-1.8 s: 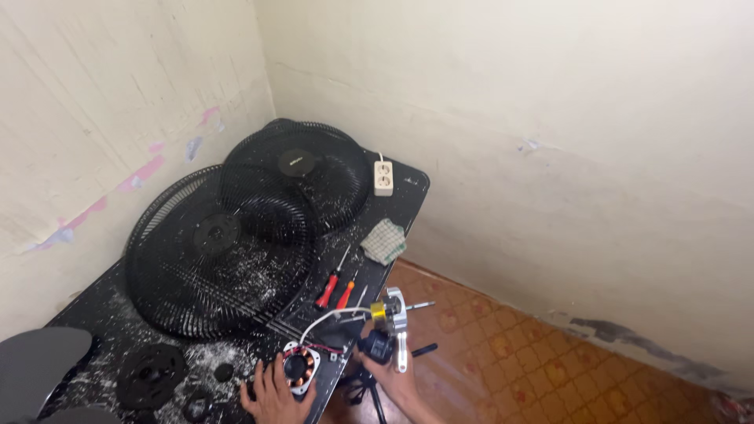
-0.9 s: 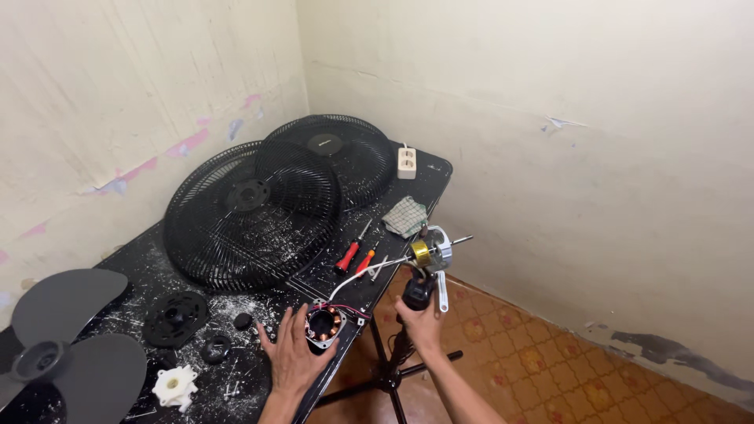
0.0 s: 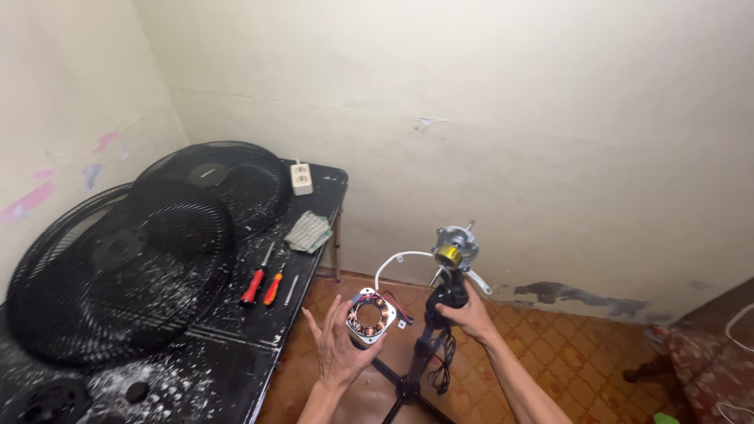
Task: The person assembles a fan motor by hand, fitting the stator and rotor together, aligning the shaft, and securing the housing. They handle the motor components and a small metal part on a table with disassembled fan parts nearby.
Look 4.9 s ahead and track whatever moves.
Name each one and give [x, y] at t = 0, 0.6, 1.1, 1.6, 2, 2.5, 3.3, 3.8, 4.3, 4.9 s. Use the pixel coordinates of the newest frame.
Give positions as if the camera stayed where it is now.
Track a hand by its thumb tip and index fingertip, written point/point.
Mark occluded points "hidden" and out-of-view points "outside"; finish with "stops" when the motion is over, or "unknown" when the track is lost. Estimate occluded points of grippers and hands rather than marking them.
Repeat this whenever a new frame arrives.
motor stator with copper coils: [369, 316] [396, 322] [411, 329] [409, 312] [420, 317] [437, 320] [460, 329] [453, 336] [472, 351] [497, 378]
black fan stand with rotor head: [450, 290] [464, 305] [466, 318] [474, 290] [467, 301] [471, 311] [481, 301] [481, 301] [481, 301] [474, 314]
left hand: [383, 336]/[348, 301] [408, 343]/[376, 307] [422, 350]/[391, 314] [420, 334]/[389, 300] [431, 340]/[397, 306] [456, 341]/[410, 311] [485, 368]/[433, 321] [475, 363]/[438, 310] [479, 396]/[475, 322] [526, 265]/[528, 259]
right hand: [438, 307]/[449, 278] [459, 320]/[459, 288] [456, 338]/[456, 304] [452, 295]/[467, 287] [442, 308]/[462, 293] [479, 342]/[490, 330] [491, 325]/[462, 312] [486, 338]/[462, 362] [463, 374]/[474, 327] [517, 390]/[481, 354]

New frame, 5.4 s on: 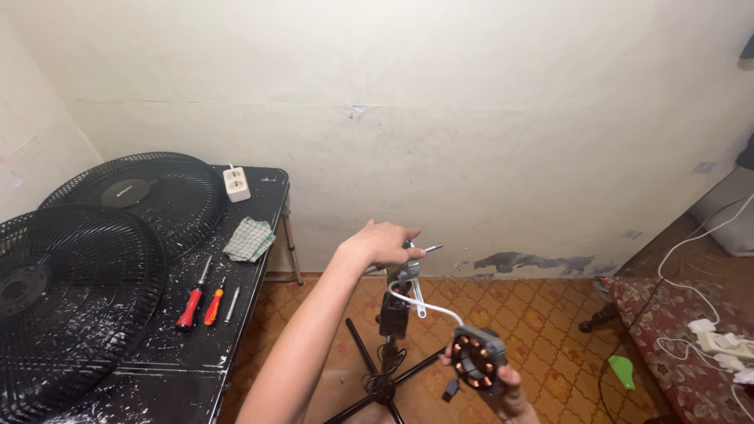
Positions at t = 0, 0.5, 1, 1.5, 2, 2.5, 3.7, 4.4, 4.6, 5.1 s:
motor stator with copper coils: [478, 359] [527, 339] [531, 301] [518, 315] [547, 336] [493, 315] [494, 391] [472, 386] [474, 391] [489, 406]
black fan stand with rotor head: [397, 299] [395, 303] [400, 308] [399, 312] [390, 306] [393, 316] stops
left hand: [422, 254]/[416, 233] [425, 240]/[405, 220] [422, 289]/[408, 246] [420, 268]/[410, 252] [400, 271]/[397, 251] [411, 273]/[396, 260] [430, 345]/[428, 333] outside/[460, 352] outside/[469, 352] [412, 301]/[394, 243]
right hand: [500, 367]/[458, 334] [561, 338]/[504, 319] [567, 305]/[523, 278] [560, 327]/[500, 286] [590, 354]/[533, 305] [515, 330]/[482, 298] outside/[466, 355] outside/[469, 347] outside/[469, 347] outside/[476, 359]

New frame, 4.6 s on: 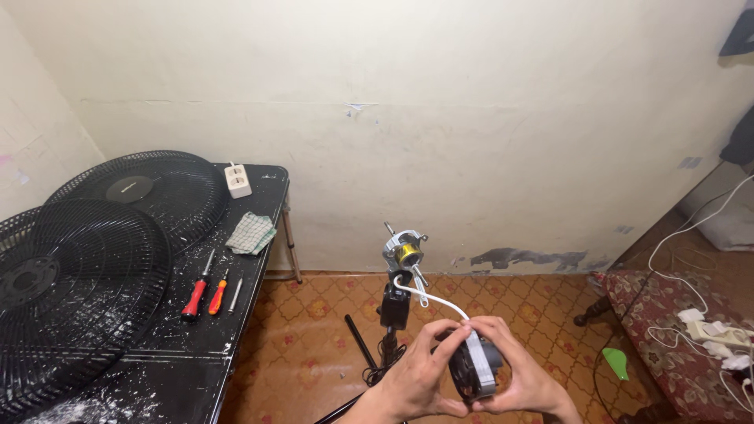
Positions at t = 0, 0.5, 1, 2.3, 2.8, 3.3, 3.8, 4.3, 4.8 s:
motor stator with copper coils: [474, 365] [488, 381] [515, 372] [490, 304] [484, 358] [453, 368] [487, 319] [455, 299] [440, 298]
black fan stand with rotor head: [397, 294] [397, 294] [403, 280] [393, 287] [394, 288] [394, 289] [398, 288] [397, 289] [403, 283]
left hand: [468, 414]/[469, 327] [414, 282]/[397, 227] [431, 289]/[374, 239] [403, 293]/[395, 276] [400, 302]/[395, 277] [382, 294]/[387, 277] [408, 306]/[395, 281] [387, 294]/[376, 264] [413, 262]/[401, 232]
right hand: [476, 406]/[468, 325] [510, 406]/[476, 339] [545, 397]/[491, 338] [503, 322]/[481, 281] [503, 380]/[461, 326] [472, 383]/[434, 339] [522, 339]/[473, 293] [445, 307]/[473, 280] [411, 304]/[459, 282]

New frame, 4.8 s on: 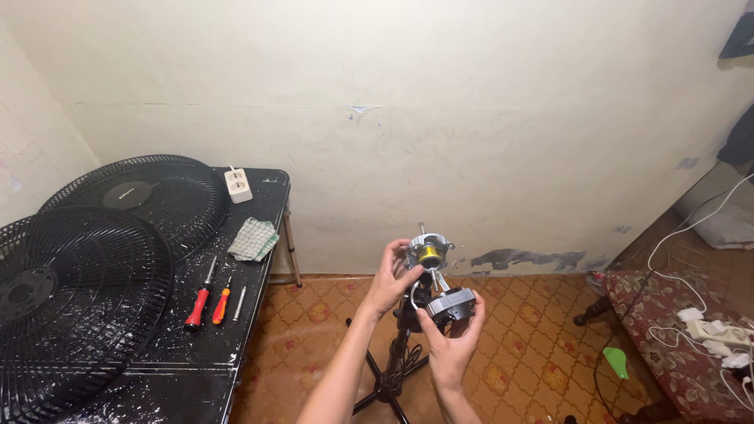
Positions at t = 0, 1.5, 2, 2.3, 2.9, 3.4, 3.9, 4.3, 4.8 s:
motor stator with copper coils: [451, 307] [456, 268] [452, 264] [444, 258] [423, 256] [419, 254] stops
black fan stand with rotor head: [416, 294] [419, 297] [419, 296] [417, 296] [407, 301] [405, 303] [403, 303] [404, 306] [408, 300]
left hand: [422, 270]/[408, 238] [420, 254]/[424, 237] [424, 247]/[427, 235] [420, 254]/[426, 240] [438, 271]/[412, 239] [437, 271]/[416, 239] [431, 276]/[410, 239] [422, 269]/[409, 244] [415, 274]/[416, 247]
right hand: [422, 313]/[470, 291] [437, 282]/[465, 246] [431, 281]/[464, 245] [421, 275]/[459, 242] [412, 280]/[451, 245] [407, 282]/[448, 243] [406, 280]/[448, 243] [408, 285]/[444, 245] [433, 326]/[435, 318]

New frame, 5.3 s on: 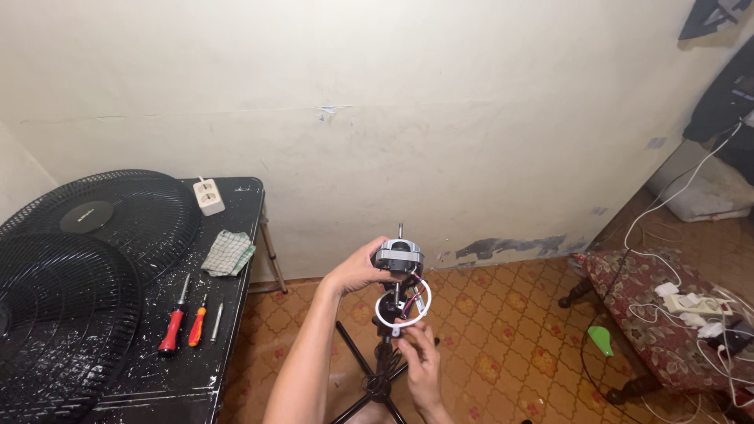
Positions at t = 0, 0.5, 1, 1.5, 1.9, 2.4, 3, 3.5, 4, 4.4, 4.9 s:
motor stator with copper coils: [398, 258] [397, 259] [394, 259] [393, 256] [397, 255] [401, 258] [398, 273] [403, 304] [398, 339] [402, 325] [374, 325]
black fan stand with rotor head: [391, 306] [377, 308] [366, 308] [371, 311] [365, 324] [359, 355] [396, 419] stops
left hand: [401, 280]/[400, 251] [396, 279]/[398, 251] [397, 279]/[398, 251] [398, 277]/[397, 249] [402, 275]/[396, 246] [399, 274]/[368, 244] [393, 277]/[376, 279] [397, 305]/[377, 295] [409, 348]/[374, 322] [392, 350]/[372, 319] [382, 314]/[340, 293]
right hand: [403, 344]/[398, 328] [402, 311]/[427, 298] [408, 323]/[415, 312] [445, 287]/[466, 243] [437, 285]/[437, 274] [427, 274]/[424, 248] [427, 289]/[418, 267] [433, 303]/[424, 292] [419, 361]/[391, 306] [395, 359]/[422, 297] [360, 374]/[382, 358]

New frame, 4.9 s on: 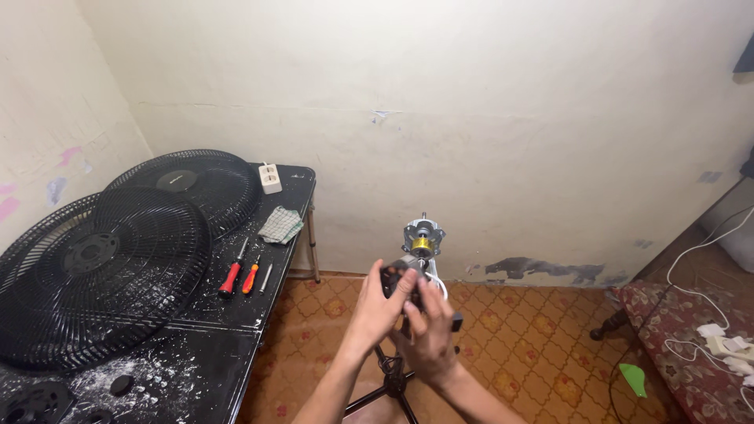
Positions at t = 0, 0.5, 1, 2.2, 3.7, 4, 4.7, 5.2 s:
motor stator with copper coils: [403, 284] [387, 270] [395, 288] [345, 245] [430, 262] [442, 263] [443, 259] [435, 284]
left hand: [411, 274]/[376, 260] [401, 298]/[384, 241] [376, 321]/[404, 256] [358, 231]/[327, 238] [428, 307]/[432, 213] [424, 261]/[438, 232] [426, 251]/[424, 246] [415, 275]/[407, 275]
right hand: [385, 324]/[408, 303] [442, 299]/[443, 280] [416, 301]/[394, 244] [372, 275]/[372, 267] [472, 273]/[421, 255] [482, 252]/[433, 254] [453, 285]/[458, 243] [430, 321]/[455, 267]

